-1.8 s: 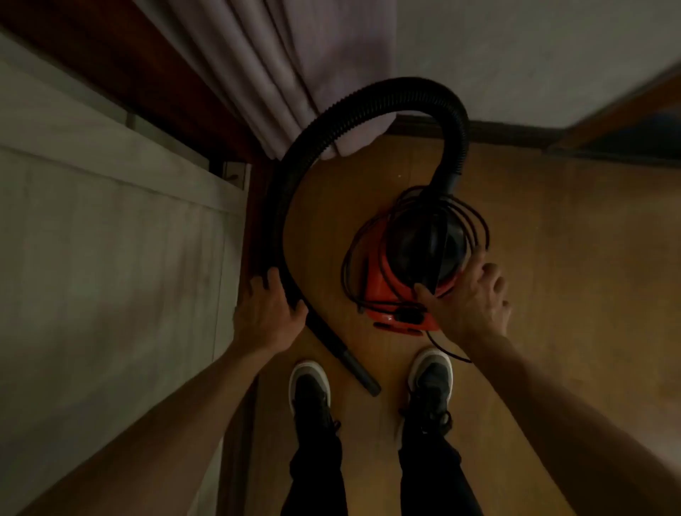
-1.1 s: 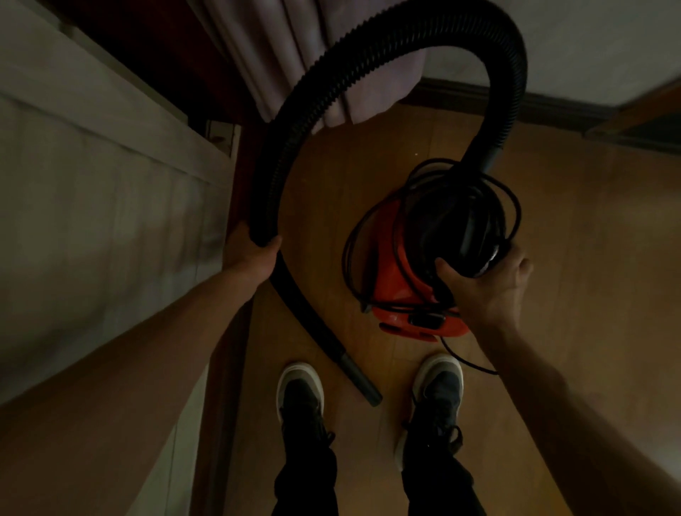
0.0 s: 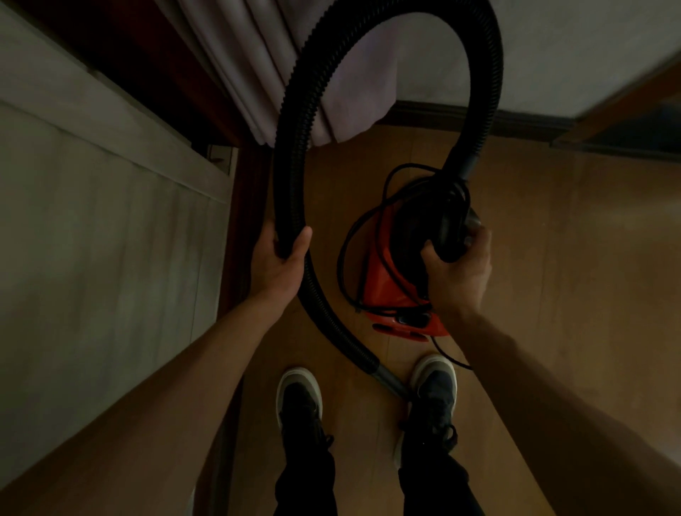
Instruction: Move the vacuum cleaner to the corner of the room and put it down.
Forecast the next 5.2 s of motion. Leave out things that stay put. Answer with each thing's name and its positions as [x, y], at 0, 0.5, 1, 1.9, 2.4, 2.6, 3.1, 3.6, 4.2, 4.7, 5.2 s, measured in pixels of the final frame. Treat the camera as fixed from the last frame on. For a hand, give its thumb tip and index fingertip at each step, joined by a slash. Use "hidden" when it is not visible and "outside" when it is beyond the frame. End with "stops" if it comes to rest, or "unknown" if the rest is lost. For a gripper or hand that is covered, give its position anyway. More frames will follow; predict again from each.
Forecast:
red and black vacuum cleaner: [415, 262] [476, 264] hidden hidden hidden hidden hidden hidden hidden hidden hidden
black ribbed vacuum hose: [317, 62] outside hidden hidden hidden hidden hidden hidden hidden hidden hidden
left hand: [308, 225]/[295, 217] [323, 170]/[277, 139] unknown
right hand: [428, 241]/[459, 224] [504, 220]/[561, 192] unknown

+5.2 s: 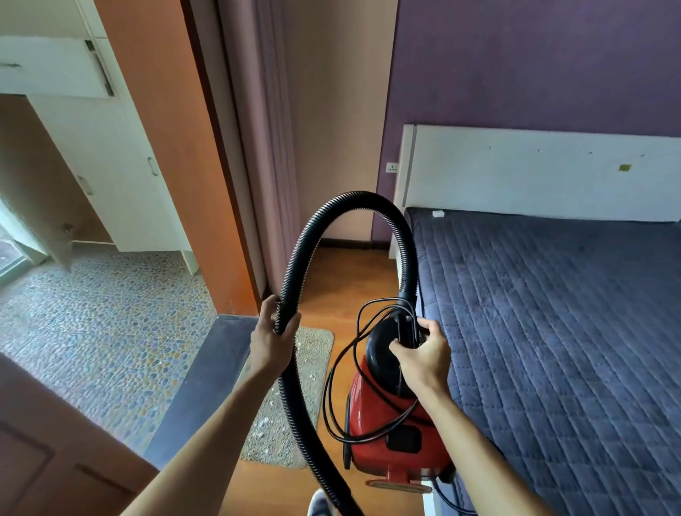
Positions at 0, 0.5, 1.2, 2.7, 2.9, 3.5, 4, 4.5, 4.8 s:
red and black vacuum cleaner: [396, 399] [381, 316] [388, 260] [383, 196] [377, 190] [362, 184] [357, 185] [341, 206] [335, 221]
black ribbed vacuum hose: [301, 257] [316, 216] [331, 188] [333, 153] [329, 149] [307, 154] [292, 173] [290, 205] [288, 224]
left hand: [296, 315]/[282, 298] [312, 258]/[302, 245] [330, 219]/[321, 212] [337, 173]/[330, 169] [333, 170]/[326, 165] [319, 169]/[311, 167] [316, 183]/[307, 182] [317, 213]/[308, 211] [314, 229]/[305, 233]
right hand: [391, 342]/[413, 321] [382, 277]/[398, 264] [388, 230]/[398, 219] [379, 179]/[385, 172] [373, 173]/[379, 167] [355, 170]/[358, 164] [347, 177]/[344, 171] [335, 201]/[329, 195] [330, 217]/[324, 210]

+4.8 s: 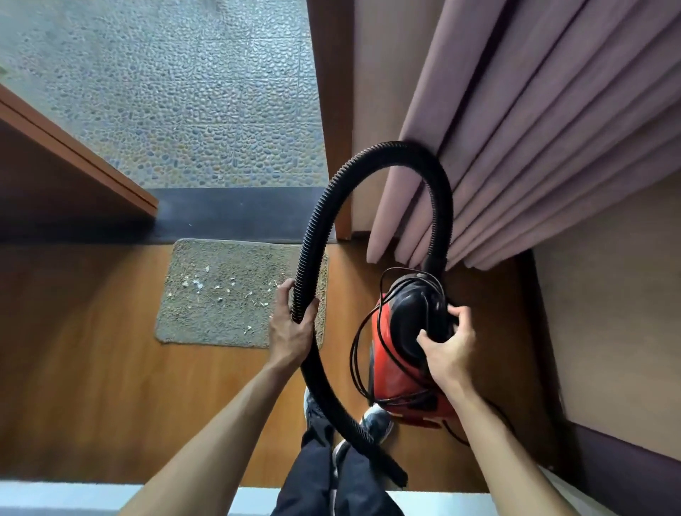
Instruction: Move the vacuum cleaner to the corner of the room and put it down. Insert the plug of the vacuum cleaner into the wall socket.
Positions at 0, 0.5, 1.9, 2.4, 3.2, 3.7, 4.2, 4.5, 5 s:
red and black vacuum cleaner: [412, 351] [394, 345] [377, 328] [382, 329] stops
black ribbed vacuum hose: [317, 229] [315, 252] [329, 256] [330, 257] [324, 267] [330, 271] stops
left hand: [315, 299]/[297, 279] [317, 302]/[304, 290] [326, 302]/[317, 291] [328, 303]/[320, 292] [318, 315]/[303, 304] [337, 344]/[319, 330] [361, 376]/[342, 348] [392, 391]/[368, 358] [411, 399]/[392, 366]
right hand: [419, 334]/[440, 313] [393, 328]/[405, 310] [375, 317]/[385, 305] [379, 320]/[389, 309] [385, 326]/[400, 309] [390, 349]/[403, 323] [426, 399]/[441, 357] [451, 435]/[469, 387] [485, 464]/[508, 419]

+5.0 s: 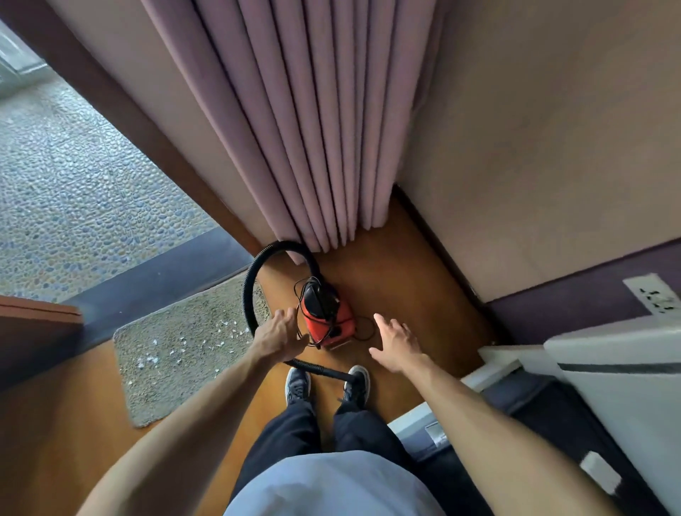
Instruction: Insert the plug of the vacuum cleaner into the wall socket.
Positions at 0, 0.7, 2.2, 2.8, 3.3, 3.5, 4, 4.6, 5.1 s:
black power plug with cord: hidden hidden [336, 297] [340, 286] [343, 277] [344, 273] [347, 247] [375, 221] [439, 193]
left hand: [309, 334]/[290, 321] [304, 318]/[293, 301] [312, 288]/[314, 276] [320, 281]/[317, 281] [319, 280]/[319, 281] [320, 280]/[324, 278] [315, 270]/[312, 271] [341, 265]/[343, 262] [391, 247]/[397, 245]
right hand: [371, 348]/[379, 313] [357, 345]/[374, 317] [321, 310]/[335, 302] [331, 287]/[331, 294] [338, 283]/[340, 291] [339, 271]/[338, 274] [344, 245]/[344, 247] [374, 220]/[380, 223] [436, 193]/[442, 199]

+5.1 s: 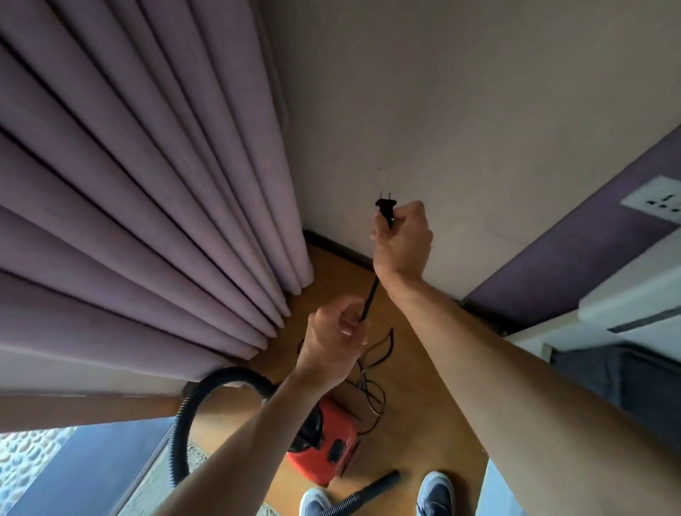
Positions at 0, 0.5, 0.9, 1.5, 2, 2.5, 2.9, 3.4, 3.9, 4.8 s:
black power plug with cord: [386, 209] [554, 64] outside outside outside [669, 208] [659, 213] [660, 214] [661, 213] [665, 210]
left hand: [362, 319]/[370, 311] [504, 238]/[512, 222] [632, 238]/[655, 198] [646, 286]/outside [585, 304]/[610, 299] [570, 306]/[569, 313] [570, 308]/[572, 311] [569, 307]/[573, 310] [569, 305]/[576, 312] [585, 308]/[611, 294]
right hand: [379, 211]/[391, 215] [538, 85]/[555, 82] outside outside [673, 208]/[678, 207] [662, 222]/[665, 218] [651, 227]/[657, 220] [649, 230]/[656, 221] [646, 230]/[652, 222] [649, 229]/[661, 218]

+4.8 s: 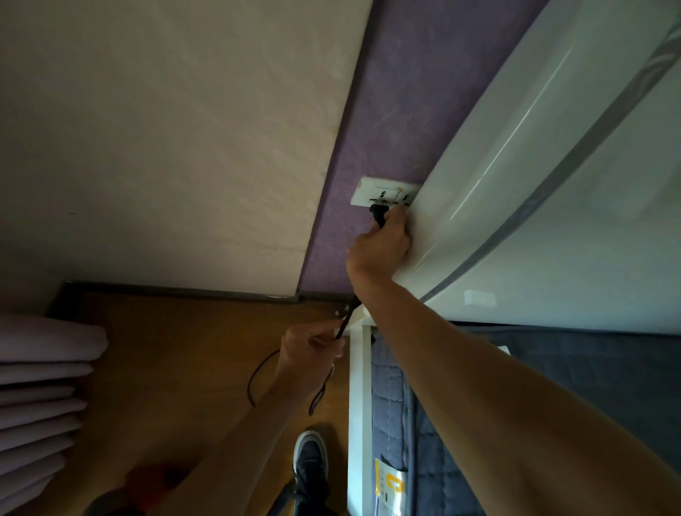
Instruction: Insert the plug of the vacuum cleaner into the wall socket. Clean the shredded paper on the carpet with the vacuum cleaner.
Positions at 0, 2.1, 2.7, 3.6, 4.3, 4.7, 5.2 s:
left hand: [340, 339]/[349, 327] outside/[104, 477] outside outside outside outside outside
right hand: [378, 230]/[386, 213] [292, 469]/[293, 392] outside outside outside outside outside

